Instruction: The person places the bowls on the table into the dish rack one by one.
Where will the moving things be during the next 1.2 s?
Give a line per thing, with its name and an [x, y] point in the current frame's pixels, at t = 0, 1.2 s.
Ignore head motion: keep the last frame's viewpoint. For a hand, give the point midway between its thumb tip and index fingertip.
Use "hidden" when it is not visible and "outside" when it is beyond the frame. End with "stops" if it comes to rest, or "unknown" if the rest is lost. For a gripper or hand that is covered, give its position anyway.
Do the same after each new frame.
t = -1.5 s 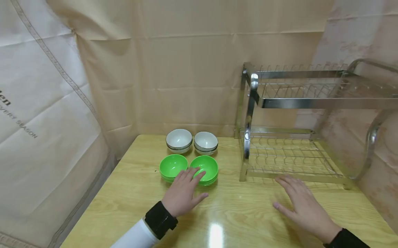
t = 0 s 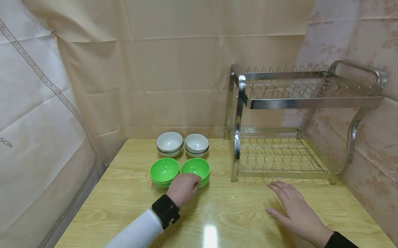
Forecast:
green plastic bowl: [195, 168] [236, 202]
left hand: [199, 185] [233, 225]
right hand: [268, 196] [244, 224]

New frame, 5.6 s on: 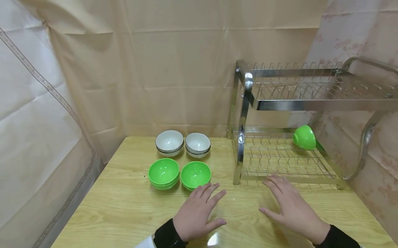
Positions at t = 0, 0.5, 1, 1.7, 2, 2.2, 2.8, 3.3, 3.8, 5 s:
green plastic bowl: [196, 175] [196, 175] [196, 174] [199, 169] [221, 187] [235, 204] [242, 215] [245, 215] [255, 207] [289, 140]
right hand: [262, 195] [262, 203] [263, 206] [261, 206] [258, 208] [252, 216] [251, 236] [257, 235] [259, 215] [295, 140]

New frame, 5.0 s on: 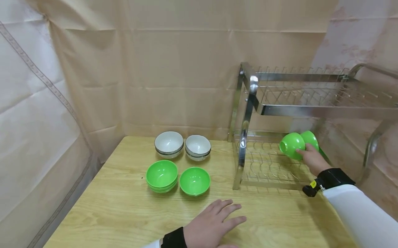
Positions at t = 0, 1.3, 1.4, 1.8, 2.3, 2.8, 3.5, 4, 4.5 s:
green plastic bowl: [195, 181] [195, 181] [195, 181] [195, 181] [195, 181] [195, 181] [198, 185] [230, 210] [241, 223]
left hand: [243, 233] [240, 227] [238, 225] [230, 217] [225, 214] [204, 192] [200, 199] [226, 225] [238, 241]
right hand: [298, 145] [296, 145] [296, 146] [279, 178] [268, 208] [268, 214] [268, 215] [249, 223] [251, 241]

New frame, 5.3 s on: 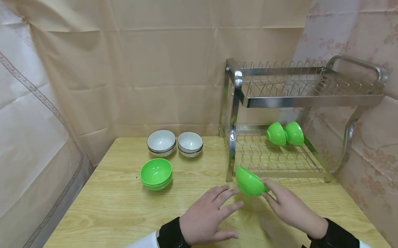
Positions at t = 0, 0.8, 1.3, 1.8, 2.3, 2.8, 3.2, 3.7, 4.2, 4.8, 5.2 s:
green plastic bowl: [251, 182] [264, 140] [259, 135] stops
left hand: [241, 219] [244, 230] [239, 227] [235, 224] [235, 222] [224, 214] [219, 212] [214, 196] [207, 159] [197, 153] [197, 151]
right hand: [259, 189] [271, 141] [266, 137] [263, 136] [265, 135] [266, 159] [263, 193] [261, 202] [266, 211] stops

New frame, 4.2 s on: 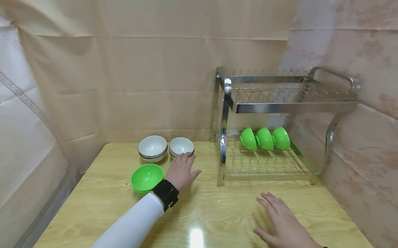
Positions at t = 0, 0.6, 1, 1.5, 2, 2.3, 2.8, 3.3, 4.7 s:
white bowl with dark rim: [182, 146] [182, 146] [182, 146] [182, 146] [183, 142] [184, 149] [204, 186] [219, 212] [249, 168]
left hand: [198, 163] [188, 158] [189, 156] [188, 154] [188, 152] [189, 163] [203, 205] [220, 235] [240, 239]
right hand: [256, 213] [258, 213] [259, 213] [259, 213] [258, 213] [255, 215] [236, 213] [230, 231] [253, 175]

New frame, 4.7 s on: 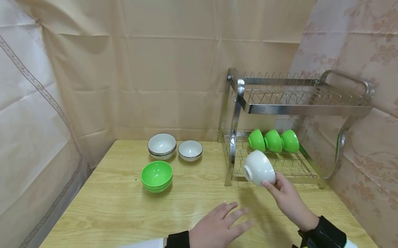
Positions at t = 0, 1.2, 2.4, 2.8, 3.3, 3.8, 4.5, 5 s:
white bowl with dark rim: [259, 168] [243, 140] stops
left hand: [249, 238] [267, 238] [265, 230] [255, 228] [231, 209] [220, 186] [203, 159] [196, 160]
right hand: [262, 176] [244, 142] [245, 140] [256, 149] [260, 197] [258, 207] [266, 217] [266, 218]

